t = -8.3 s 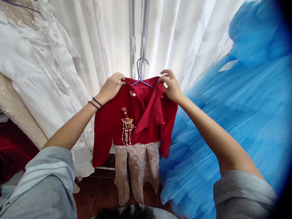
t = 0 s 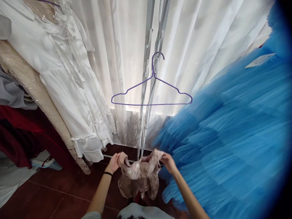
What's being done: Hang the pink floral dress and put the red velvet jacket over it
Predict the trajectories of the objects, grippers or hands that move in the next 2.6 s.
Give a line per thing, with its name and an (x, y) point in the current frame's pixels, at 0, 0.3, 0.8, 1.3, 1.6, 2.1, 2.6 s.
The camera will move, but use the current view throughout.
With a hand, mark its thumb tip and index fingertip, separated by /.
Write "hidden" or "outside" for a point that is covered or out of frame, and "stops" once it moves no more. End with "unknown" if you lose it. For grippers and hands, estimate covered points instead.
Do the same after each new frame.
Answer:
pink floral dress: (139, 175) (138, 164) (136, 152) (145, 142) (155, 135) (153, 137) (151, 138)
right hand: (161, 157)/(158, 156) (155, 147)/(155, 144) (163, 126)/(165, 123) (184, 116)/(186, 114) (190, 93)/(190, 94) (184, 95)/(187, 97) (187, 96)/(187, 98)

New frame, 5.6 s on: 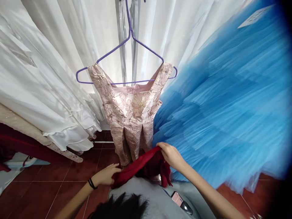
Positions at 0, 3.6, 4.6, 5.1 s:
red velvet jacket: (146, 165) (127, 79) (132, 96) (130, 93)
left hand: (114, 177)/(123, 170) (71, 49)/(71, 53) (118, 80)/(118, 77) (103, 44)/(104, 51)
right hand: (162, 148)/(156, 149) (180, 68)/(176, 67) (144, 94)/(149, 90) (159, 45)/(150, 40)

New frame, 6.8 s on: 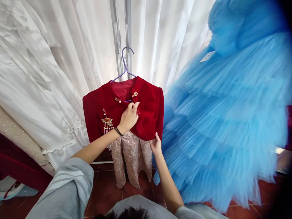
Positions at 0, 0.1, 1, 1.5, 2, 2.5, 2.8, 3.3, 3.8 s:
left hand: (137, 114)/(138, 104) (128, 112)/(132, 104) (120, 103)/(117, 104) (118, 100)/(115, 103) (122, 107)/(122, 106) (123, 92)/(124, 92) (117, 98)/(121, 95) (114, 106)/(112, 104) (118, 111)/(101, 104)
right hand: (154, 132)/(151, 134) (151, 136)/(149, 139) (117, 134)/(120, 135) (131, 137)/(132, 137) (141, 132)/(141, 132) (129, 141)/(129, 141) (119, 146)/(121, 145) (142, 132)/(142, 134) (137, 109)/(153, 95)

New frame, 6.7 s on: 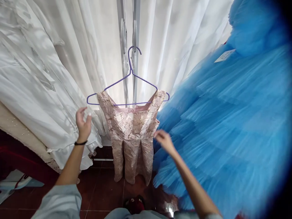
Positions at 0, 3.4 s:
pink floral dress: (132, 137) (123, 151)

